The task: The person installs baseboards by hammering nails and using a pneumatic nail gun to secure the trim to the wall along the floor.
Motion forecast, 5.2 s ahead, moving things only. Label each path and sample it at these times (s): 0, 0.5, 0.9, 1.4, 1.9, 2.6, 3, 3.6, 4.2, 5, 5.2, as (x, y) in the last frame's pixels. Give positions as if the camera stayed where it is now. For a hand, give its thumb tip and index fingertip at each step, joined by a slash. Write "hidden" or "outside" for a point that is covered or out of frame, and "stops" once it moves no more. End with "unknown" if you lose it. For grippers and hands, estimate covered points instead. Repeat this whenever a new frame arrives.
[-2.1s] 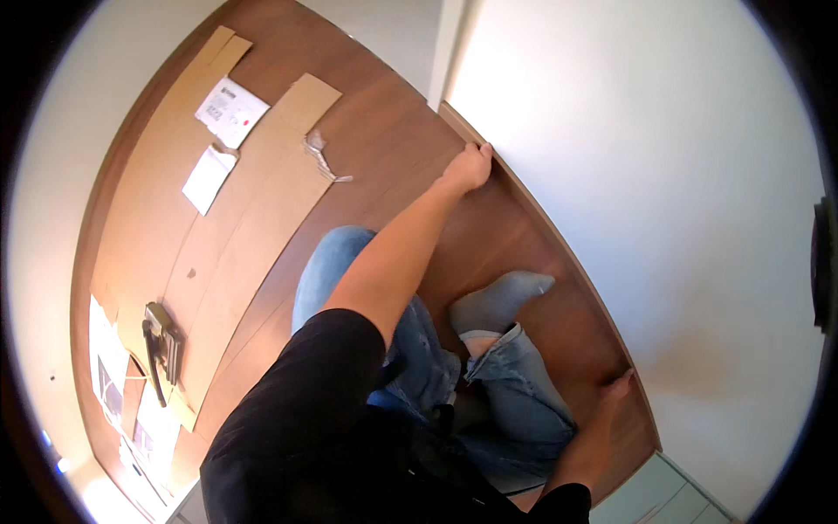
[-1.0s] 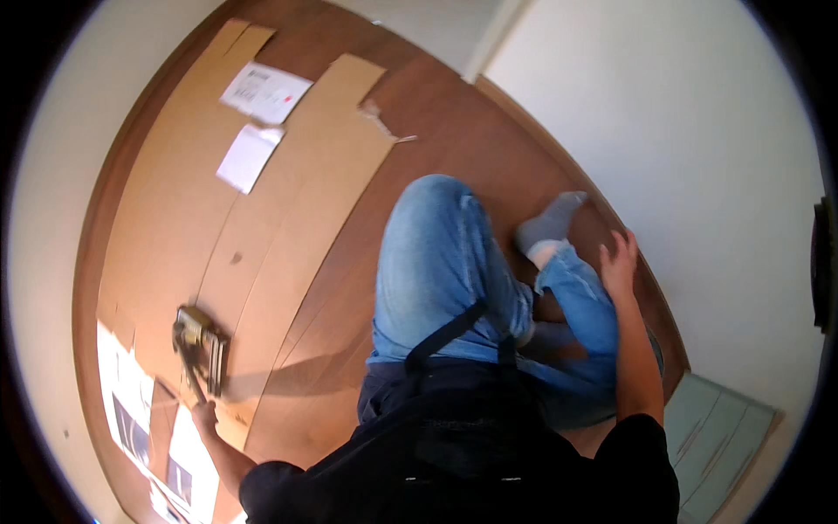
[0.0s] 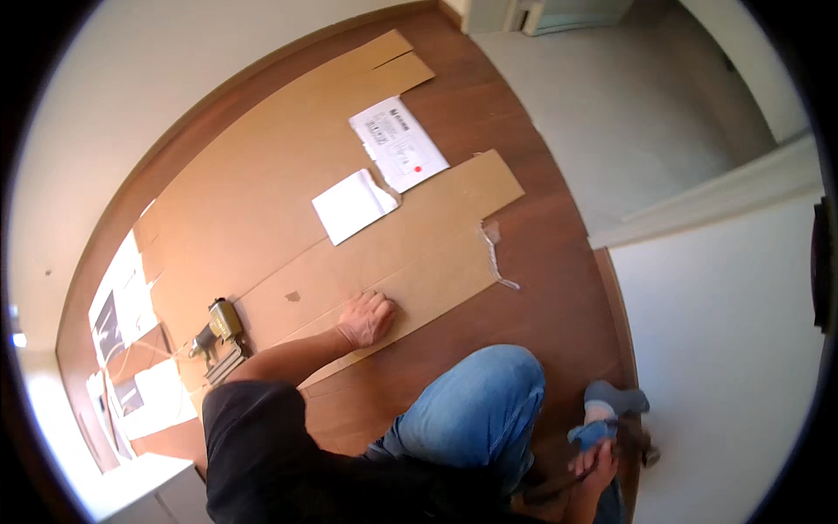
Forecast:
claw hammer with wooden handle: (596, 466) (580, 421) (561, 428) (555, 413) (548, 408) (626, 371) (626, 371) (626, 371) (626, 371) (581, 393) (580, 391)
small thin nail: hidden hidden hidden hidden (477, 223) (549, 356) (532, 366) (562, 363) (583, 361) hidden hidden
left hand: (393, 314)/(389, 308) (394, 314)/(388, 307) (395, 299)/(392, 290) (449, 230)/(452, 224) (470, 226)/(475, 226) (546, 352)/(552, 350) (536, 368)/(528, 360) (560, 373)/(561, 368) (584, 359)/(581, 354) (582, 286)/(574, 283) (594, 283)/(590, 275)
right hand: (610, 442)/(599, 445) (580, 402)/(581, 401) (551, 419)/(557, 408) (543, 402)/(549, 399) (536, 406)/(538, 405) (548, 363)/(531, 360) (531, 372)/(512, 372) (553, 382)/(548, 388) (579, 358)/(570, 360) (537, 396)/(549, 402) (535, 399)/(546, 405)

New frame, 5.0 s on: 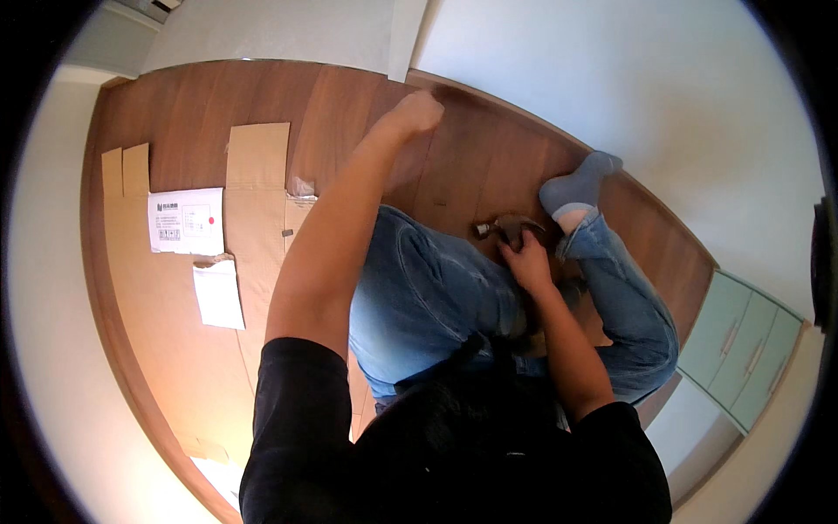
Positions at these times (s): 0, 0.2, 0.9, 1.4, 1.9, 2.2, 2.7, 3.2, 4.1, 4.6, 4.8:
claw hammer with wooden handle: (519, 252) (517, 246) (477, 113) (402, 29) (458, 107) (465, 158) (412, 116) (395, 93) (397, 95) (491, 110) (508, 63)
left hand: (436, 119)/(428, 122) (446, 103)/(436, 98) (443, 102)/(436, 101) (442, 104)/(437, 101) (433, 90)/(430, 98) (424, 89)/(427, 94) (426, 84)/(432, 90) (427, 85)/(435, 90) (429, 84)/(435, 90) (419, 81)/(388, 61) (426, 86)/(393, 50)
right hand: (502, 244)/(520, 234) (503, 248)/(520, 239) (537, 148)/(534, 158) (467, 39)/(471, 55) (525, 146)/(524, 165) (487, 209)/(490, 205) (473, 183)/(471, 154) (464, 157)/(463, 130) (465, 158)/(460, 129) (525, 144)/(520, 145) (541, 60)/(540, 92)

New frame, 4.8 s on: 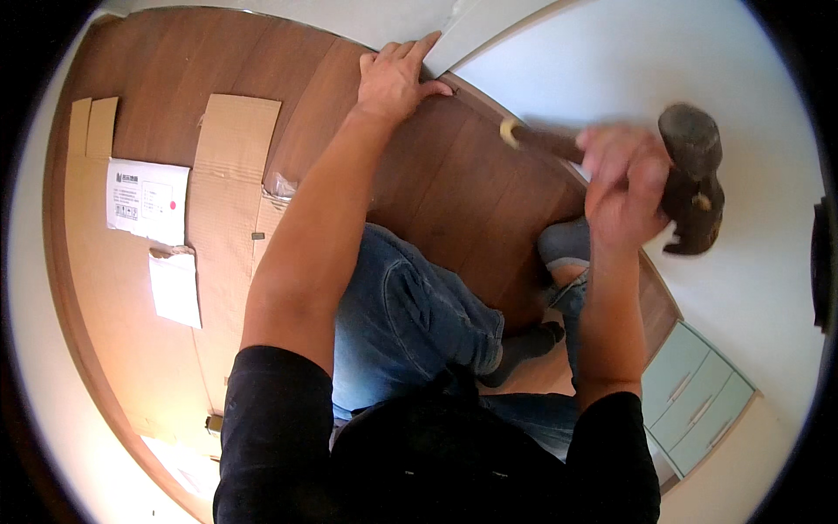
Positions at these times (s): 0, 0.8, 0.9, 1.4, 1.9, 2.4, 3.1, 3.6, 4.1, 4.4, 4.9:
claw hammer with wooden handle: (628, 165) (562, 165) (485, 239) (481, 173) (481, 164) (471, 166) (467, 169) (453, 188) (452, 181) (442, 192) (470, 168)
right hand: (643, 152)/(618, 180) (518, 159)/(519, 164) (489, 228)/(501, 197) (487, 193)/(501, 164) (488, 184)/(497, 153) (475, 188)/(489, 159) (474, 190)/(485, 160) (465, 203)/(475, 173) (459, 200)/(471, 170) (458, 208)/(464, 177) (471, 192)/(481, 162)

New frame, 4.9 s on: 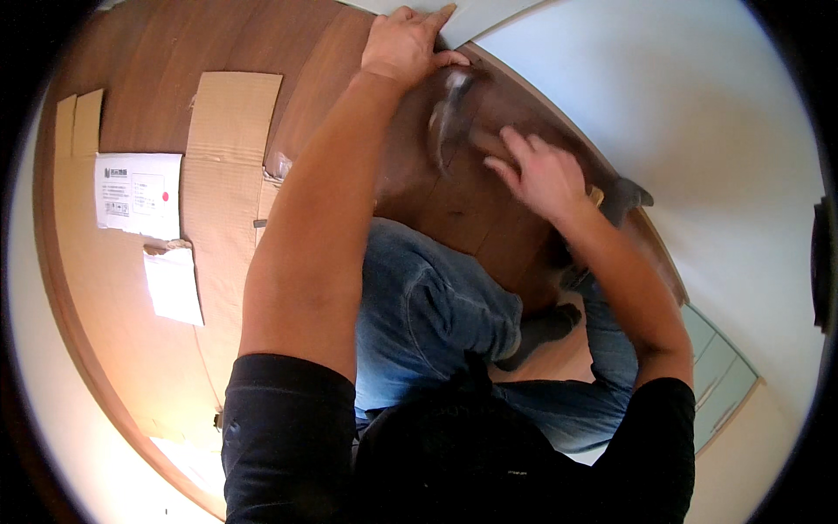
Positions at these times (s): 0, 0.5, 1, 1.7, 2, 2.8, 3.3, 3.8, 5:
claw hammer with wooden handle: (490, 144) (460, 185) (497, 129) (497, 128) (490, 143) (497, 130) (485, 150) (513, 177) (498, 206)
yellow pneumatic nail gun: (219, 421) (219, 421) (219, 421) (219, 421) (219, 421) (219, 421) (219, 421) (219, 421) (245, 420)
left hand: (464, 60)/(444, 5) (463, 60)/(440, 3) (462, 59)/(440, 5) (462, 59)/(439, 3) (462, 58)/(440, 3) (464, 60)/(441, 5) (463, 59)/(441, 4) (460, 60)/(441, 9) (266, 437)/(239, 427)
right hand: (491, 170)/(501, 139) (480, 196)/(484, 159) (495, 158)/(506, 124) (496, 164)/(504, 131) (497, 169)/(504, 133) (497, 159)/(509, 130) (497, 159)/(507, 127) (510, 197)/(531, 174) (501, 232)/(514, 214)

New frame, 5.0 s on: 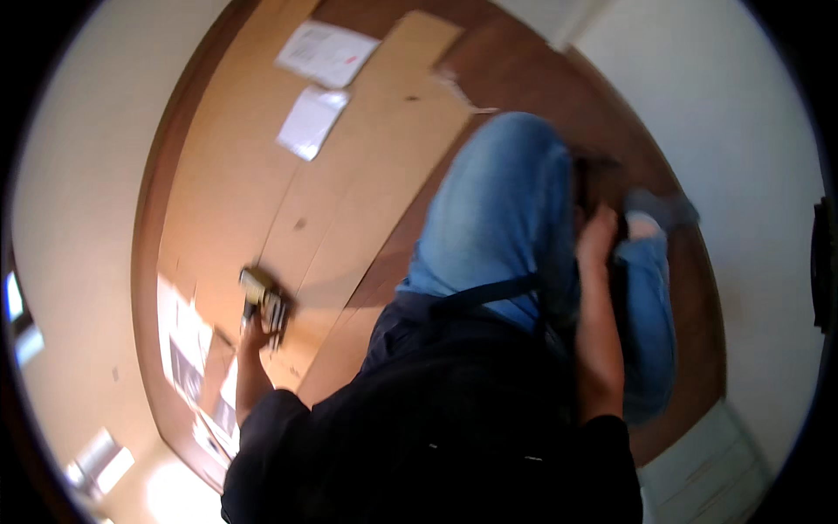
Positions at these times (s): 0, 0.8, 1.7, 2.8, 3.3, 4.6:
claw hammer with wooden handle: (585, 190) (620, 177) (620, 177) (620, 177) (620, 177) (627, 165)
yellow pneumatic nail gun: (264, 301) (301, 146) (551, 41) (555, 54) (548, 52) (648, 381)
left hand: (270, 332)/(253, 308) (251, 143)/(285, 146) (550, 46)/(556, 57) (576, 52)/(576, 61) (574, 52)/(579, 59) (580, 130)/(568, 122)
right hand: (583, 213)/(596, 203) (580, 165)/(600, 139) (516, 77)/(562, 66) (523, 74)/(556, 62) (516, 75)/(556, 62) (609, 369)/(644, 368)

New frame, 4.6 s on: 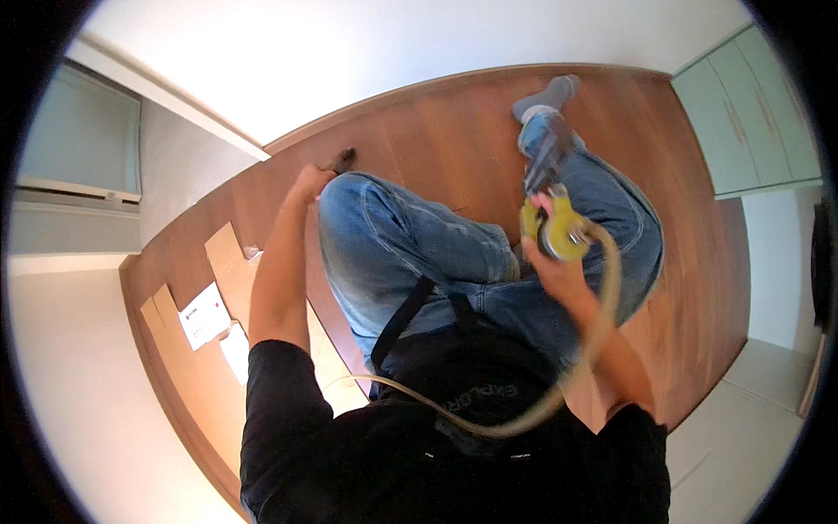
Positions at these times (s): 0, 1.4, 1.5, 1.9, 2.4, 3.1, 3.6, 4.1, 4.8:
claw hammer with wooden handle: (340, 164) (454, 66) (467, 71) (549, 119) (578, 89) (453, 36) (494, 36) (606, 145) (589, 127)
yellow pneumatic nail gun: (553, 203) (505, 181) stops
left hand: (334, 175)/(328, 181) (372, 74)/(368, 55) (393, 73)/(393, 54) (521, 82)/(527, 63) (397, 105)/(394, 105) (408, 103)/(404, 105) (400, 104)/(400, 105) (398, 103)/(395, 106) (411, 107)/(409, 108)
right hand: (527, 243)/(541, 202) (520, 187)/(512, 170) (519, 192)/(511, 172) (506, 160)/(499, 141) (563, 86)/(561, 86) (434, 40)/(432, 42) (474, 40)/(476, 37) (599, 136)/(610, 134) (536, 180)/(529, 152)

